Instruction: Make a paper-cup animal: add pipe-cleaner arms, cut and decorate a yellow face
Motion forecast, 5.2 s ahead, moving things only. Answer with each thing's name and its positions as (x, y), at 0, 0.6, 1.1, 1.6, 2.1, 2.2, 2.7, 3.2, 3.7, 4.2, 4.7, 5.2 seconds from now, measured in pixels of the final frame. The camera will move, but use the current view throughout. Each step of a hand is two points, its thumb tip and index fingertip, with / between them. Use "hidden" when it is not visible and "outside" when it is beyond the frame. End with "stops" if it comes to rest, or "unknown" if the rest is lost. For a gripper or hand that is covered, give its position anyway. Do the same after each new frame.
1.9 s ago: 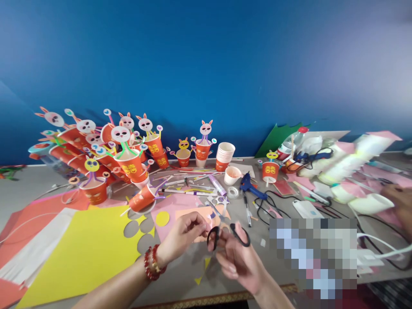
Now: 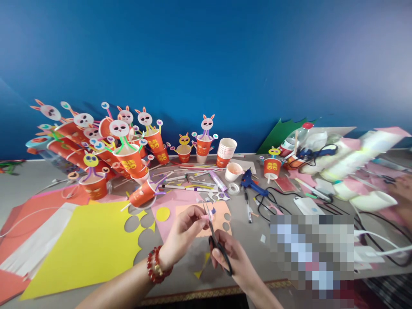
right hand: (213, 249)/(215, 252) (213, 251)/(216, 252) (213, 251)/(216, 252) (214, 251)/(219, 252) (214, 253)/(218, 252) (214, 251)/(218, 252) (214, 251)/(218, 251) (215, 251)/(218, 252) (216, 252)/(223, 250) stops

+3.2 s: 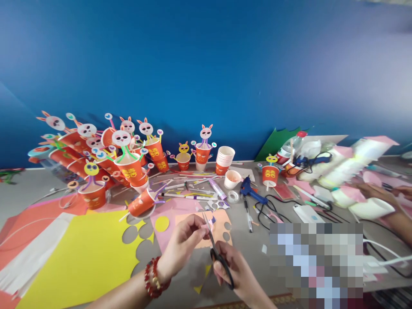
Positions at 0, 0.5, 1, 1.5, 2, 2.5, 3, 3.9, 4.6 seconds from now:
right hand: (215, 262)/(219, 264) (216, 263)/(224, 261) (212, 263)/(224, 262) (211, 265)/(225, 261) (211, 265)/(225, 263) (212, 265)/(225, 263) (211, 263)/(227, 263) (212, 263)/(226, 263) (215, 261)/(230, 262)

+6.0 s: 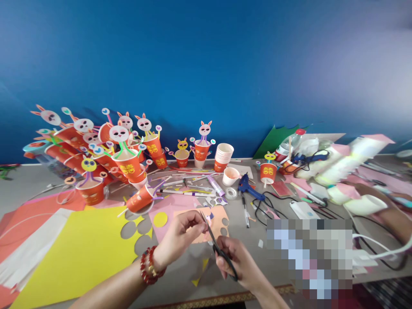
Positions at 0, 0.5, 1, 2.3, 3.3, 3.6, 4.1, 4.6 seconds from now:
black-handled scissors: (217, 246) (218, 245) (224, 225) (213, 244) stops
right hand: (213, 260)/(221, 258) (210, 258)/(225, 256) (210, 233)/(215, 225) (209, 255)/(212, 254) (210, 255)/(214, 254) (211, 255)/(216, 255) (212, 256)/(219, 254) (212, 255)/(220, 253)

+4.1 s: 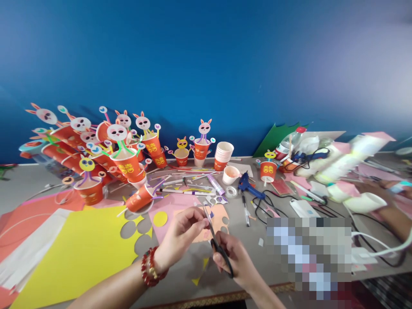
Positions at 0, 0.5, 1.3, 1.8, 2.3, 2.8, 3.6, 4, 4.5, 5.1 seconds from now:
black-handled scissors: (216, 243) (217, 243) (222, 240) (228, 223) (232, 221) (217, 243) (219, 245) (219, 245) stops
left hand: (208, 219)/(205, 227) (207, 219)/(205, 226) (207, 220)/(206, 226) (212, 229)/(210, 235) (209, 228)/(208, 232) (207, 220)/(205, 229) (208, 222)/(205, 231) stops
right hand: (213, 256)/(219, 253) (212, 255)/(220, 252) (214, 251)/(225, 252) (210, 233)/(216, 220) (210, 227)/(217, 222) (214, 257)/(219, 255) (216, 259)/(221, 255) (218, 259)/(222, 258) (221, 260)/(225, 259) (214, 262)/(228, 254)

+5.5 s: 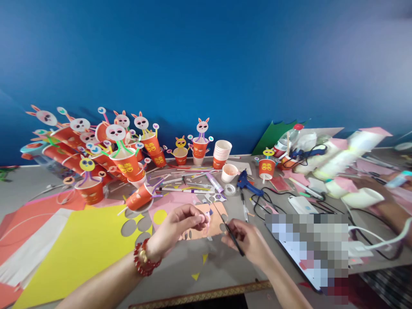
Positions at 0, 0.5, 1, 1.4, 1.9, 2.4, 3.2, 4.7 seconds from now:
black-handled scissors: (229, 230) (228, 226) (226, 223) (222, 234) (216, 238) (212, 250) (213, 248) (213, 247)
small pink paper piece: (205, 219) (200, 224) (200, 228) (201, 229) (206, 238) (199, 233) stops
left hand: (202, 216)/(201, 221) (200, 223)/(199, 229) (200, 226)/(198, 230) (199, 227)/(197, 233) (203, 238)/(202, 241) (198, 231)/(197, 239) stops
right hand: (218, 237)/(236, 239) (229, 232)/(234, 225) (229, 228)/(235, 223) (206, 238)/(210, 231) (203, 241)/(209, 235) (205, 258)/(215, 256) (210, 254)/(220, 255) (210, 254)/(223, 258)

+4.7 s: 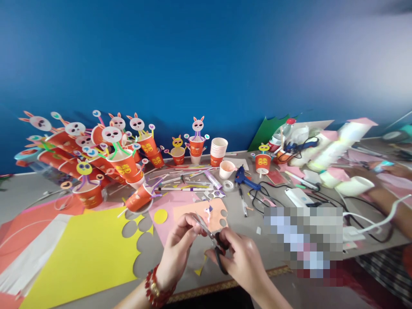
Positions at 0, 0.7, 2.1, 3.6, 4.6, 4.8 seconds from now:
black-handled scissors: (213, 239) (226, 224) (231, 237) stops
small pink paper piece: (200, 227) (198, 226) (180, 216) (183, 218) hidden hidden
purple and white marker: (212, 179) (212, 179) (212, 179) (210, 177) (196, 235) (229, 227)
left hand: (198, 225)/(199, 232) (199, 224)/(199, 230) (182, 211)/(180, 219) (186, 216)/(183, 220) (178, 201)/(179, 205) (169, 188)/(170, 188)
right hand: (211, 248)/(224, 251) (227, 230)/(235, 229) (195, 211)/(199, 212) (214, 180)/(211, 176) (201, 236)/(199, 230) (228, 231)/(224, 224)

